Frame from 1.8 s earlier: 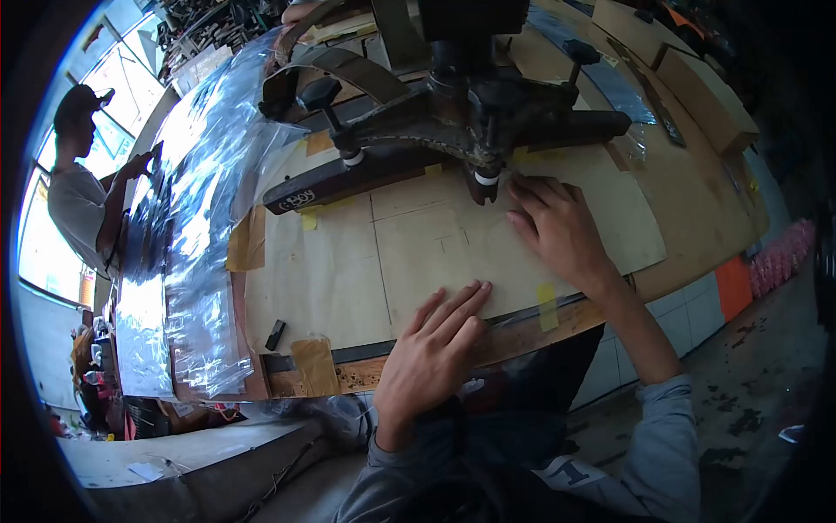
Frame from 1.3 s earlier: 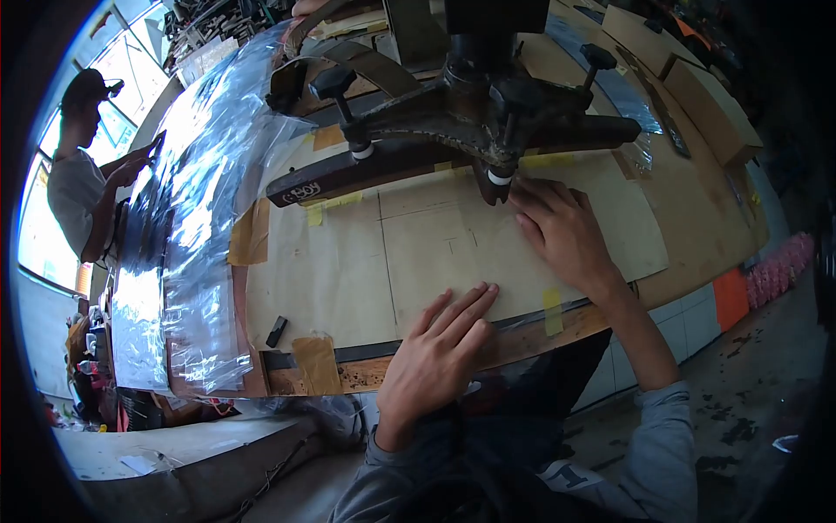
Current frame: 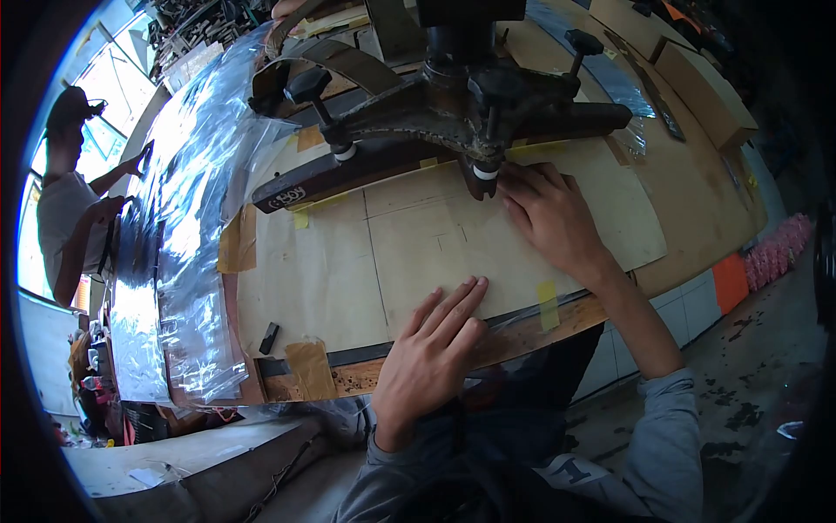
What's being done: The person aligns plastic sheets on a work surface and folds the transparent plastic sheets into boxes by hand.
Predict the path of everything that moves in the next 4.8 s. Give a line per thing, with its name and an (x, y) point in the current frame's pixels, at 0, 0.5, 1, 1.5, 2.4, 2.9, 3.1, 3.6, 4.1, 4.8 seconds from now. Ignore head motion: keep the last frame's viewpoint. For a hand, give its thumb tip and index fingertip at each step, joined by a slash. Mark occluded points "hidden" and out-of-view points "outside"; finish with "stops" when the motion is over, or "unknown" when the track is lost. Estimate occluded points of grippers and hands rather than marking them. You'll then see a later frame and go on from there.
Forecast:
right hand: (508, 204)/(500, 179) (509, 204)/(500, 179) (513, 206)/(504, 181) (511, 206)/(504, 181) (512, 206)/(502, 181) (512, 205)/(504, 182) (511, 204)/(503, 181) (510, 204)/(505, 181) (520, 206)/(514, 187) (519, 214)/(516, 198)

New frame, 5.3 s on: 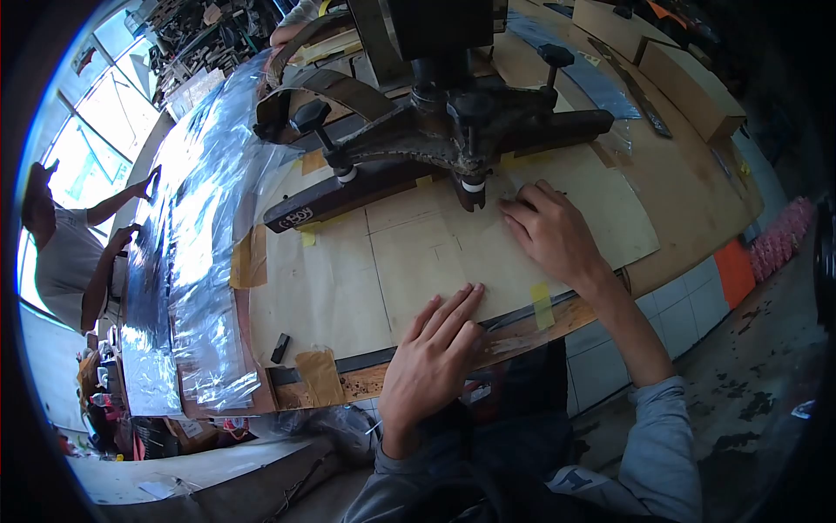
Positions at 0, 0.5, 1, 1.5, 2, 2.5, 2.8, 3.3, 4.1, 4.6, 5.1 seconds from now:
transparent plastic sheet: (504, 273) (504, 273) (504, 273) (504, 273) (504, 273) (504, 273) (503, 273) (503, 274) (499, 279) (494, 281) (487, 292)

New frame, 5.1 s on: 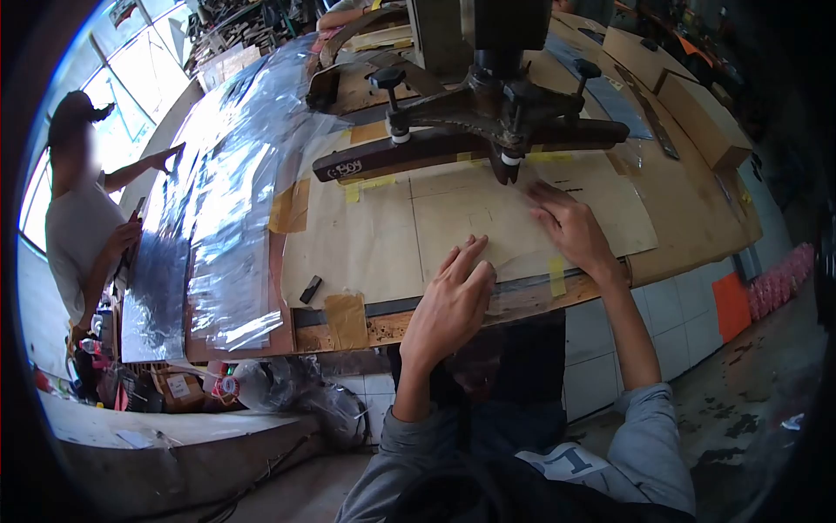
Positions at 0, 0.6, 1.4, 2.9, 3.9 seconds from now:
transparent plastic sheet: (512, 255) (525, 265) (529, 340) stops
left hand: (488, 278)/(486, 276) (492, 327)/(492, 329) (495, 364)/(498, 371) (505, 378)/(500, 379) (501, 383)/(498, 381)
right hand: (533, 211)/(530, 193) (558, 278)/(553, 247) (561, 333)/(549, 304) (576, 305)/(554, 303) (566, 311)/(552, 313)

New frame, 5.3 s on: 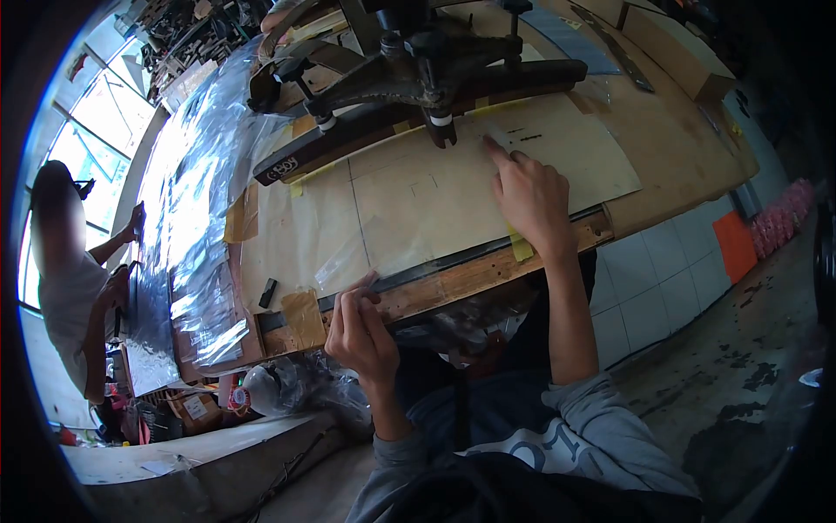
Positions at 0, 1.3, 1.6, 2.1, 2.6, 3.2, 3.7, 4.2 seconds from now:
left hand: (356, 297)/(368, 289) (376, 311)/(377, 310) (377, 313)/(380, 310) (380, 316)/(381, 311) stops
right hand: (500, 176)/(490, 139) (495, 188)/(489, 165) (494, 188)/(490, 165) (493, 187)/(489, 164) (492, 189)/(490, 165) (491, 188)/(490, 164) (491, 189)/(489, 165) (549, 225)/(545, 194)

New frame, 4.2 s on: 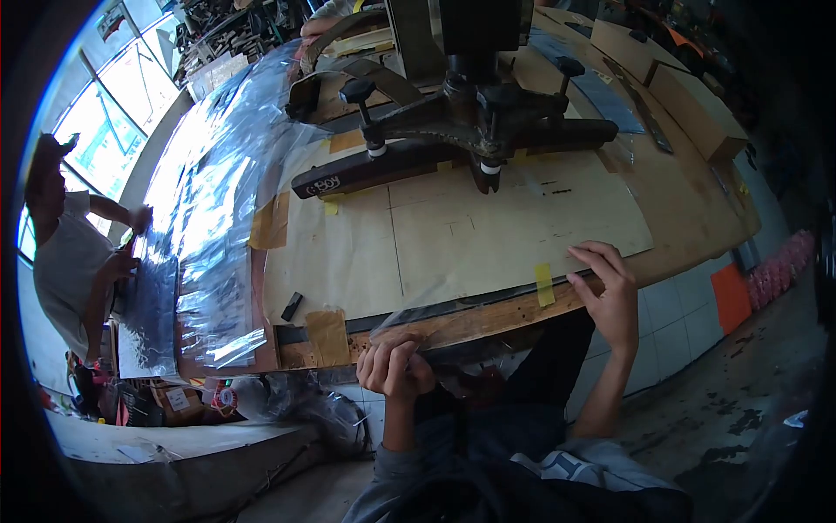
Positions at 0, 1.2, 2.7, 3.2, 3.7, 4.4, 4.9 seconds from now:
transparent plastic sheet: (477, 298) (474, 297) (474, 296) (475, 298) (477, 297) (500, 326) (495, 308)
left hand: (411, 349)/(410, 343) (415, 352)/(415, 340) (414, 352)/(412, 347) (412, 351)/(411, 345) (412, 348)/(411, 345) (476, 343)/(474, 341) (484, 277)/(480, 236)
right hand: (571, 276)/(572, 248) (564, 246)/(562, 236) (565, 247)/(564, 237) unknown

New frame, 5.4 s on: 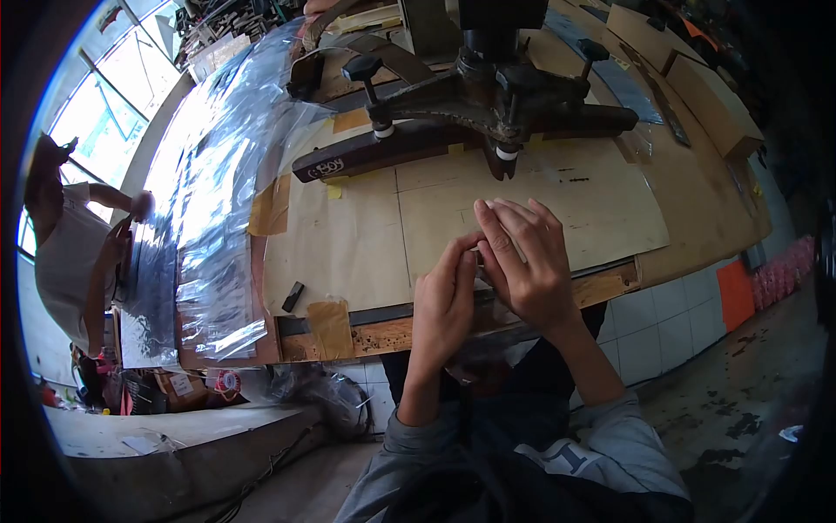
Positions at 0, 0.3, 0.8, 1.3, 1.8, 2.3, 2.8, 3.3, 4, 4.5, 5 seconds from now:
transparent plastic sheet: (494, 303) (490, 304) (490, 305) (490, 306) (488, 307) (491, 305) (502, 298) (516, 289) (517, 295) (519, 264) (520, 266)
left hand: (469, 251)/(479, 234) (461, 247)/(474, 243) (464, 247)/(477, 249) (465, 250)/(474, 257) (466, 250)/(467, 270) (475, 253)/(480, 260) (490, 268)/(494, 262) (532, 307)/(525, 293) (502, 270)/(494, 269) (514, 297)/(521, 282) (527, 380)/(529, 374)
right hand: (483, 250)/(480, 203) (481, 256)/(475, 215) (488, 257)/(478, 226) (485, 258)/(476, 232) (486, 268)/(477, 244) (492, 259)/(499, 242) (511, 276)/(522, 268) (560, 244)/(566, 238) (552, 306)/(552, 301) (528, 259)/(534, 224) (507, 228)/(527, 180)

